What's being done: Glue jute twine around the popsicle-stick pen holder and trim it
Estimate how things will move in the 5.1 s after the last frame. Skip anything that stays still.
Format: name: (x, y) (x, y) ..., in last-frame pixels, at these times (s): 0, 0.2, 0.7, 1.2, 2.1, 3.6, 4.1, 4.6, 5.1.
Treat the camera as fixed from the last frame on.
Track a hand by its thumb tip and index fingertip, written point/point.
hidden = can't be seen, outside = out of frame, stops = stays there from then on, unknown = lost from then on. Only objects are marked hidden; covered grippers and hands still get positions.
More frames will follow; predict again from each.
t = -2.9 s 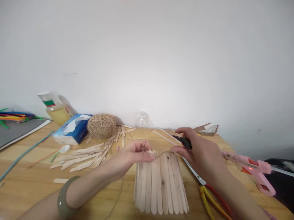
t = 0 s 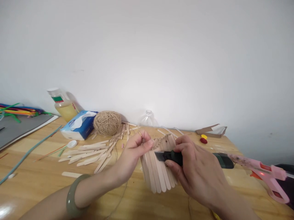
popsicle-stick pen holder with twine trim: (161, 165) (161, 164) (162, 162) (161, 163) (163, 150) (169, 137) (171, 138) (172, 143) (170, 149)
black and green utility knife: (193, 159) (192, 159) (191, 158) (191, 159) (206, 153) (213, 155) (213, 154) (209, 153) (212, 156)
left hand: (154, 139)/(147, 147) (154, 139)/(146, 148) (154, 139)/(147, 148) (153, 138)/(146, 147) (154, 139)/(148, 141) (165, 151)/(159, 149) (167, 153)/(161, 151) (164, 157)/(158, 143) (163, 151)/(161, 138)
right hand: (170, 157)/(176, 157) (169, 157)/(174, 155) (167, 154)/(173, 152) (170, 158)/(176, 158) (182, 144)/(190, 142) (177, 151)/(186, 150) (182, 151)/(190, 148) (182, 155)/(189, 151) (179, 153)/(187, 150)

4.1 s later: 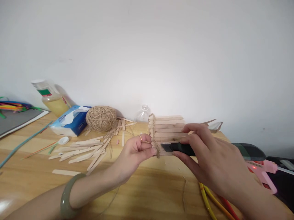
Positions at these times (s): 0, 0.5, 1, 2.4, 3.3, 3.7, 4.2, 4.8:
popsicle-stick pen holder with twine trim: (167, 134) (168, 139) (166, 145) (162, 140) (160, 138) (159, 138) (161, 141) (160, 134)
black and green utility knife: (210, 150) (206, 149) (209, 152) (196, 150) (188, 148) (186, 149) (189, 147) (196, 150)
left hand: (163, 150)/(156, 147) (159, 153)/(154, 139) (158, 148)/(156, 134) (154, 140)/(154, 138) (152, 139)/(153, 135) (153, 139)/(155, 135) (153, 139)/(154, 132) (151, 140)/(154, 129)
right hand: (178, 147)/(187, 144) (178, 151)/(185, 147) (175, 149)/(184, 146) (166, 145)/(173, 143) (165, 144)/(172, 141) (164, 144)/(172, 140) (171, 142)/(179, 137) (167, 148)/(176, 144)

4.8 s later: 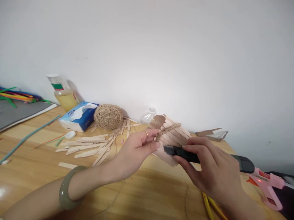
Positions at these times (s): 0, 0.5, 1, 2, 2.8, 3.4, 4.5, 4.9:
popsicle-stick pen holder with twine trim: (170, 138) (169, 140) (172, 137) (172, 142) (171, 140) (162, 167) (158, 157) (158, 166)
black and green utility knife: (206, 158) (203, 160) (206, 157) (211, 158) (208, 154) (184, 166) (198, 161) (178, 162)
left hand: (161, 143)/(163, 132) (163, 148)/(165, 139) (163, 142)/(160, 128) (166, 145)/(163, 142) (161, 139)/(159, 135) (164, 145)/(166, 135) (156, 141)/(162, 136) (160, 148)/(172, 147)
right hand: (176, 152)/(185, 149) (174, 153)/(181, 150) (179, 151)/(186, 147) (179, 152)/(187, 149) (200, 149)/(200, 141) (174, 156)/(166, 154) (185, 150)/(180, 148) (173, 155)/(165, 154)

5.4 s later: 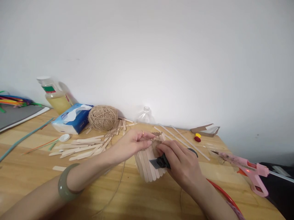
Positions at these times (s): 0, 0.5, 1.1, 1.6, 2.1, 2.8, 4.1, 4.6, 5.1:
popsicle-stick pen holder with twine trim: (152, 159) (152, 155) (153, 152) (156, 154) (154, 131) (156, 157) (157, 170) (153, 172) (156, 171)
black and green utility knife: (174, 159) (173, 158) (165, 152) (182, 148) (182, 170) hidden hidden (161, 140) (161, 140)
left hand: (155, 142)/(158, 138) (155, 143)/(161, 140) (154, 144)/(161, 142) (152, 139)/(159, 135) (143, 124)/(145, 121) (157, 148)/(158, 144) (157, 150)/(166, 150) (158, 151)/(166, 155) (157, 149)/(165, 150)
right hand: (167, 151)/(158, 149) (168, 150)/(158, 147) (167, 145)/(163, 146) (173, 140)/(170, 140) (167, 143)/(168, 147) (166, 152)/(160, 150) (163, 159)/(156, 159) (159, 158)/(154, 159) (167, 150)/(159, 150)

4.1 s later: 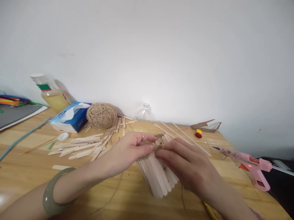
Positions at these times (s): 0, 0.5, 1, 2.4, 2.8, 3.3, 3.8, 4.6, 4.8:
popsicle-stick pen holder with twine trim: (157, 168) (153, 169) (157, 168) (161, 152) (166, 152) (170, 171) (171, 167) (157, 143) (157, 137)
left hand: (157, 147)/(167, 147) (158, 148)/(167, 152) (157, 146)/(166, 147) (155, 139)/(154, 147) (160, 145)/(162, 145) (151, 162)/(164, 155) (150, 163)/(163, 159) (154, 156)/(153, 154) (164, 152)/(163, 144)
right hand: (163, 156)/(156, 156) (160, 155)/(154, 157) (168, 147)/(160, 147) (172, 140)/(174, 156) (180, 138)/(182, 156) (182, 142)/(189, 166) (183, 142)/(192, 166) (174, 139)/(173, 146) (164, 145)/(166, 152)

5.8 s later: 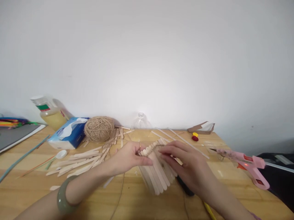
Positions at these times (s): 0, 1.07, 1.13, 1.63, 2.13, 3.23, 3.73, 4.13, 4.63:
popsicle-stick pen holder with twine trim: (156, 167) (148, 165) (147, 165) (144, 168) (144, 142) (142, 157) (145, 139) (147, 145) (149, 150)
left hand: (155, 162)/(151, 163) (146, 164)/(141, 163) (146, 163)/(139, 162) (146, 164)/(141, 163) (142, 146)/(135, 151) (145, 158)/(133, 163) (143, 145)/(143, 147) (145, 148)/(145, 151) (148, 156)/(146, 162)
right hand: (163, 153)/(158, 154) (153, 149)/(152, 153) (152, 151)/(150, 153) (151, 159)/(150, 164) (155, 160)/(150, 167) (153, 157)/(148, 156) (154, 154)/(151, 162) (160, 150)/(156, 156) (151, 150)/(148, 150)

